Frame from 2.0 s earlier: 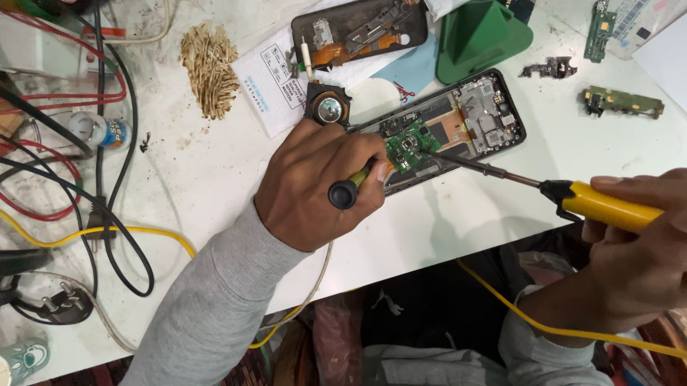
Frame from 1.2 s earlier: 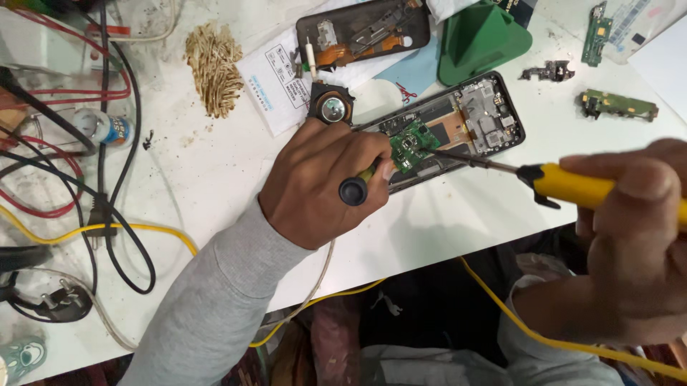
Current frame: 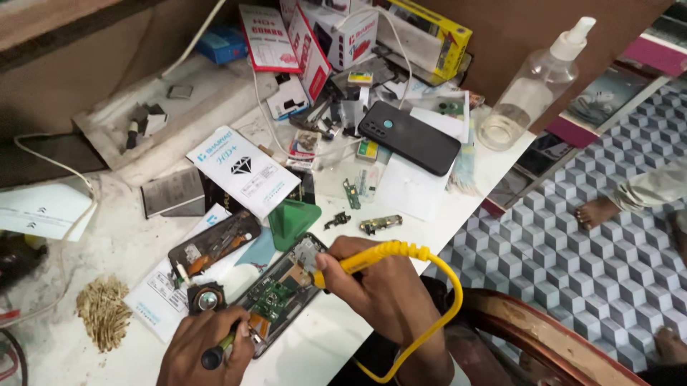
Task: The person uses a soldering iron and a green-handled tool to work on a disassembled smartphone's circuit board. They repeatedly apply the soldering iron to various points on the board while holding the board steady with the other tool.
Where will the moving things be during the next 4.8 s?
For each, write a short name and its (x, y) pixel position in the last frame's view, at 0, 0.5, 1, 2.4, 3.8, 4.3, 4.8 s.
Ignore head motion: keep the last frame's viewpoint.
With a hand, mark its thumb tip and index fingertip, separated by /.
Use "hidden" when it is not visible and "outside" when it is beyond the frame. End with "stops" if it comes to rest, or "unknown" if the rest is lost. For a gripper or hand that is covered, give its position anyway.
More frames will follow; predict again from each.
yellow soldering iron: (338, 270) (366, 285) (350, 299) (349, 299) (394, 373) (371, 373) outside
green-handled screwdriver with black cap: (221, 350) (224, 357) (211, 366) (211, 366) (215, 369) stops
left hand: (241, 331)/(239, 319) (238, 342)/(231, 336) (232, 344)/(229, 341) (233, 342)/(230, 338) (239, 341)/(235, 337) stops
right hand: (321, 268)/(337, 280) (373, 260)/(367, 264) (357, 288)/(351, 288) (369, 292)/(356, 286) (396, 378)/(403, 372) outside/(373, 364) outside

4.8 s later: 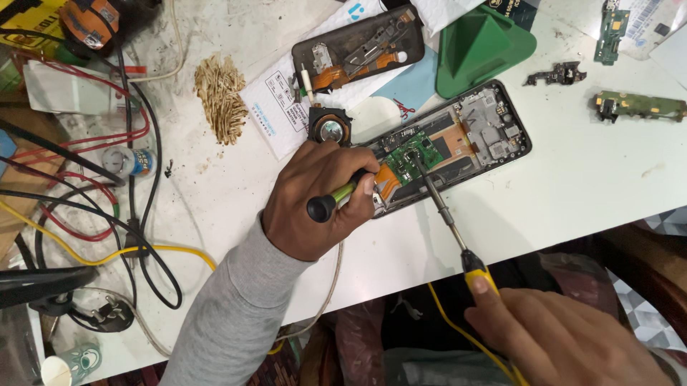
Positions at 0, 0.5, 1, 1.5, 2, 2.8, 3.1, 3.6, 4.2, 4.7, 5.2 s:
yellow soldering iron: (481, 283) (482, 284) (500, 273) (512, 276) (512, 275) (507, 271) (490, 279) (480, 284) (490, 286) (491, 289) (515, 284)
small green circuit board: (413, 158) (413, 158) (413, 158) (413, 158) (413, 158) (413, 158) (413, 158) (413, 158) (409, 167) stops
right hand: (499, 339)/(486, 282) (510, 342)/(485, 286) (505, 322)/(498, 265) (513, 313)/(513, 269) (514, 311)/(512, 266) (509, 308)/(506, 261) (499, 330)/(491, 273) (516, 342)/(483, 287) (514, 345)/(496, 290) (519, 345)/(496, 293) (520, 326)/(520, 282)

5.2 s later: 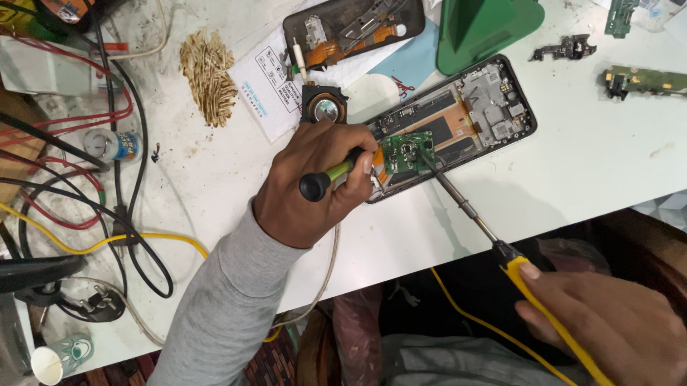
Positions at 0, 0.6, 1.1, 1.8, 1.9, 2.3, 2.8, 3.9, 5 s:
yellow soldering iron: (520, 270) (532, 271) (531, 268) (526, 268) (526, 269) (527, 278) (529, 277) (539, 267) (514, 274)
right hand: (523, 312)/(525, 268) (534, 314)/(534, 268) (534, 311)/(531, 263) (528, 308)/(528, 265) (528, 313)/(526, 268) (532, 322)/(528, 277) (533, 319)/(525, 274) (540, 309)/(538, 256) (522, 324)/(509, 274)

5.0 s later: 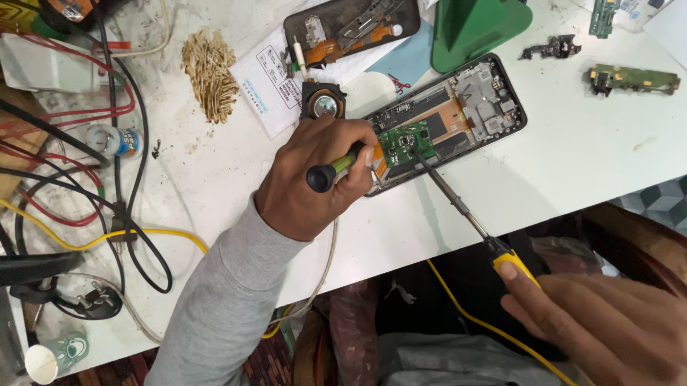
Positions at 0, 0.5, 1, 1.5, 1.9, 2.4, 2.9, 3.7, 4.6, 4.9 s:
yellow soldering iron: (509, 266) (544, 253) (515, 255) (510, 251) (504, 252) (489, 260) (482, 263) (508, 251) (524, 247) (522, 242)
right hand: (517, 315)/(503, 265) (543, 302)/(545, 251) (516, 293)/(517, 246) (513, 293)/(514, 241) (510, 298)/(505, 244) (501, 316)/(491, 254) (499, 326)/(485, 268) (515, 297)/(507, 239) (536, 260)/(540, 228) (535, 257)/(541, 222)

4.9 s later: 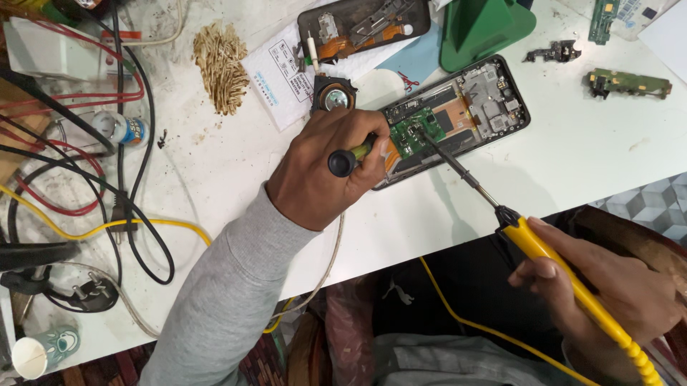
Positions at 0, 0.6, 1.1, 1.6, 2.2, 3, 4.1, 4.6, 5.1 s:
yellow soldering iron: (523, 235) (521, 238) (515, 236) (512, 237) (499, 241) (506, 243) hidden (293, 4) (275, 18)
green-handled screwdriver with black cap: (355, 154) (356, 154) (358, 154) (355, 154) (356, 154) (358, 155) (388, 146) (386, 147) (399, 151)
left hand: (384, 143)/(376, 136) (385, 143)/(377, 136) (385, 144)/(377, 137) (383, 144)/(377, 134) (384, 141)/(378, 133) (386, 144)/(378, 136) (392, 155)/(376, 134) (391, 162)/(370, 131) (395, 166)/(375, 131)
right hand: (536, 248)/(540, 216) (531, 254)/(539, 220) (521, 250)/(529, 217) (516, 247)/(526, 217) (524, 252)/(514, 232) (537, 254)/(523, 237) unknown

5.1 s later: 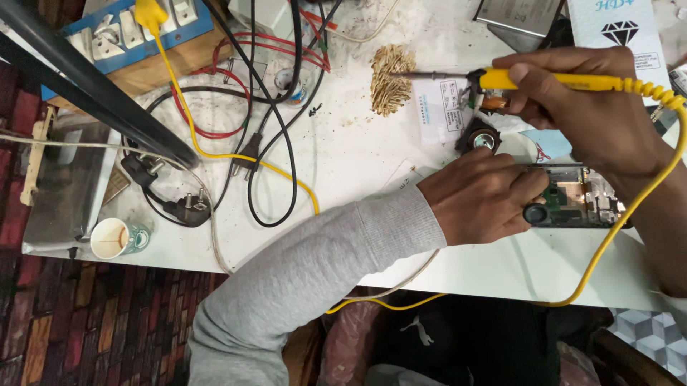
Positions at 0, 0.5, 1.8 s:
yellow soldering iron: (499, 79) (490, 91) outside
green-handled screwdriver with black cap: (536, 211) (538, 211) (519, 193)
left hand: (518, 222)/(527, 188) (519, 222)/(527, 190) (542, 192)/(545, 188)
right hand: (517, 71)/(500, 65) (506, 77)/(489, 78) outside

